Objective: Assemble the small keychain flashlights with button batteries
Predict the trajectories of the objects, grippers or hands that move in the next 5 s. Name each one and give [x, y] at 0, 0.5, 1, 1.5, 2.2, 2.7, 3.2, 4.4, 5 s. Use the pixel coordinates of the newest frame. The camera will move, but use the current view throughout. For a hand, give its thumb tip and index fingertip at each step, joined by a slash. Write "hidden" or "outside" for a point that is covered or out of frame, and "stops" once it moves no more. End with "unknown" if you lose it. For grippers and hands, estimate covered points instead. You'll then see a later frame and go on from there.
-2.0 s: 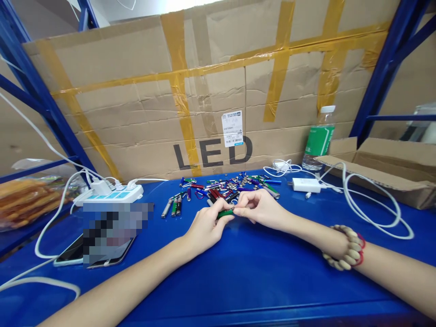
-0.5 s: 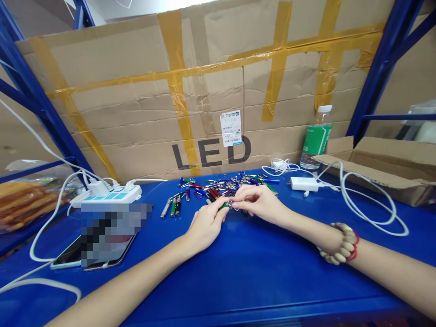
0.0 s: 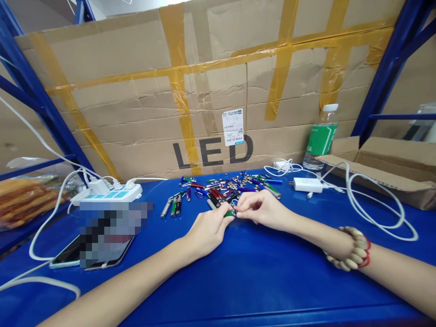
green flashlight body: [229, 213] [231, 213] [226, 208] [221, 205] [211, 201] stops
green end cap with keychain clip: hidden hidden hidden hidden hidden [233, 190] [227, 200] [228, 203] [223, 207]
left hand: [231, 215]/[233, 217] [230, 215]/[237, 216] [231, 208]/[234, 214] [228, 203]/[232, 210] [221, 197]/[217, 205] [228, 197]/[220, 204] stops
right hand: [234, 216]/[238, 218] [233, 215]/[241, 218] [231, 205]/[234, 209] [233, 200]/[229, 196] [258, 182]/[258, 184] [238, 195]/[229, 191] [234, 213]/[220, 207] [234, 222]/[220, 220] [230, 209]/[221, 197]

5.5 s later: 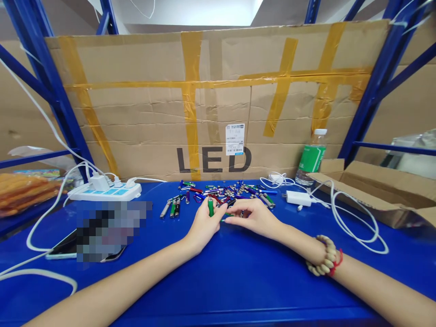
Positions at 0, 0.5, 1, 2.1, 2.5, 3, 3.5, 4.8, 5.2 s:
green flashlight body: [211, 208] [213, 209] [216, 211] [227, 210] [223, 205] [218, 204] [212, 210] [187, 198] [186, 201]
green end cap with keychain clip: [227, 213] [228, 221] [227, 222] [231, 204] [227, 199] [222, 198] hidden hidden hidden
left hand: [229, 203]/[217, 209] [227, 207]/[217, 211] [229, 209]/[220, 213] [235, 210]/[235, 216] [232, 208]/[233, 213] [226, 205]/[226, 211] [221, 208]/[222, 214] [186, 199]/[184, 198] [192, 196]/[190, 185]
right hand: [226, 222]/[224, 217] [227, 228]/[227, 230] [229, 224]/[231, 230] [236, 202]/[224, 193] [232, 204]/[220, 196] [230, 207]/[222, 194] [198, 193]/[192, 193] [228, 202]/[226, 202] [228, 199]/[224, 198]

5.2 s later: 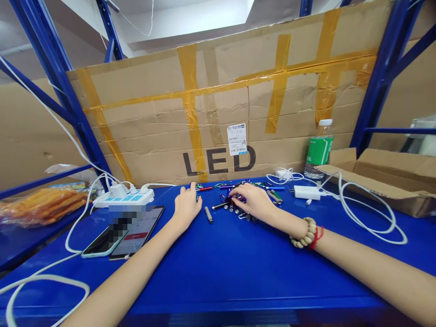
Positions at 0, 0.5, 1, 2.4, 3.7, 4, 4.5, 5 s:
left hand: [200, 197]/[197, 187] [223, 200]/[225, 206] unknown
right hand: [234, 198]/[230, 197] [227, 205]/[223, 195] [235, 206]/[234, 195] [252, 194]/[248, 193] [228, 200]/[224, 197] [223, 206]/[221, 206] [224, 209]/[222, 208] [222, 215]/[221, 210]

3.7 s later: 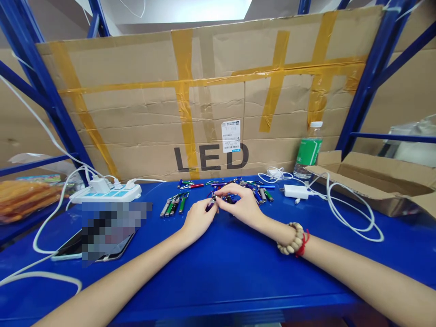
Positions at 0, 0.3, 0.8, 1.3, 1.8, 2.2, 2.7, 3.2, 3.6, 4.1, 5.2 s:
dark blue flashlight body: [210, 204] [209, 207] [209, 207] [208, 205] [207, 202] [202, 200] [202, 200] [208, 201] [210, 204] stops
left hand: [216, 204]/[217, 214] [213, 207]/[217, 216] [212, 209]/[219, 214] [213, 204]/[220, 205] [214, 199]/[218, 202] [212, 196]/[213, 199] [212, 196]/[213, 200] [217, 198]/[218, 200] [214, 203]/[220, 201] [214, 205]/[220, 203] [218, 202]/[221, 205]
right hand: [220, 197]/[216, 194] [214, 204]/[212, 204] [215, 207]/[213, 206] [214, 213]/[212, 209] [219, 203]/[215, 198] [235, 194]/[232, 188] [240, 194]/[236, 193] [237, 190]/[236, 189] [216, 200]/[212, 198] [215, 205]/[214, 206] [239, 195]/[236, 195]

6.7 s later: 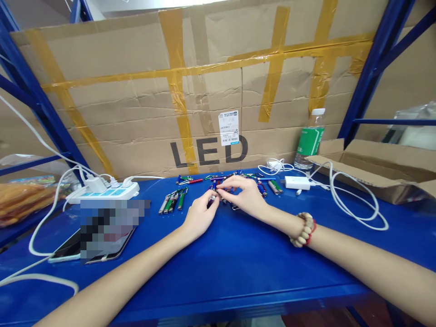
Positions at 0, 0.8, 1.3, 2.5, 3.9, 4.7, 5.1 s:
dark blue flashlight body: [211, 201] [208, 198] [203, 197] [204, 200] [205, 199] [214, 201] [213, 201]
left hand: [218, 199]/[221, 201] [218, 194]/[219, 200] [215, 191]/[215, 196] [214, 193]/[215, 198] [217, 192]/[218, 192] [222, 197]/[225, 195] [221, 197]/[223, 196]
right hand: [221, 190]/[217, 188] [217, 192]/[214, 195] [221, 202]/[222, 199] [215, 201]/[213, 198] [214, 192]/[212, 193] [218, 189]/[213, 189] [221, 187]/[220, 185]

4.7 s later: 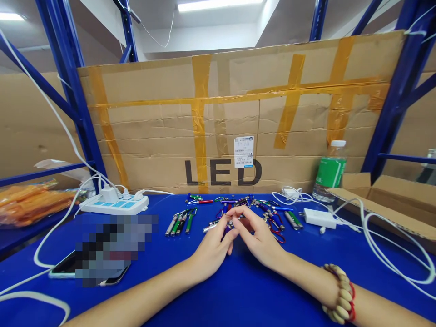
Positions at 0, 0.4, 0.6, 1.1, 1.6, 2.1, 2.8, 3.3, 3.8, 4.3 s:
dark blue flashlight body: [227, 229] [226, 229] [226, 229] [221, 225] [218, 226] [221, 227] [222, 228] [221, 227] [220, 226] [223, 229]
left hand: [237, 227]/[239, 224] [235, 226]/[237, 224] [236, 225]/[238, 226] [231, 221]/[235, 218] [230, 220]/[233, 220] [232, 222]/[236, 219] [234, 222]/[236, 230] [231, 219]/[234, 224] [231, 220]/[236, 224] [233, 224]/[236, 232]
right hand: [233, 217]/[228, 215] [237, 216]/[236, 213] [235, 215]/[236, 212] [232, 217]/[230, 216] [232, 221]/[228, 218] [233, 218]/[230, 216] [233, 221]/[230, 217] [233, 221]/[232, 216] [233, 220]/[230, 222] [237, 226]/[239, 226]

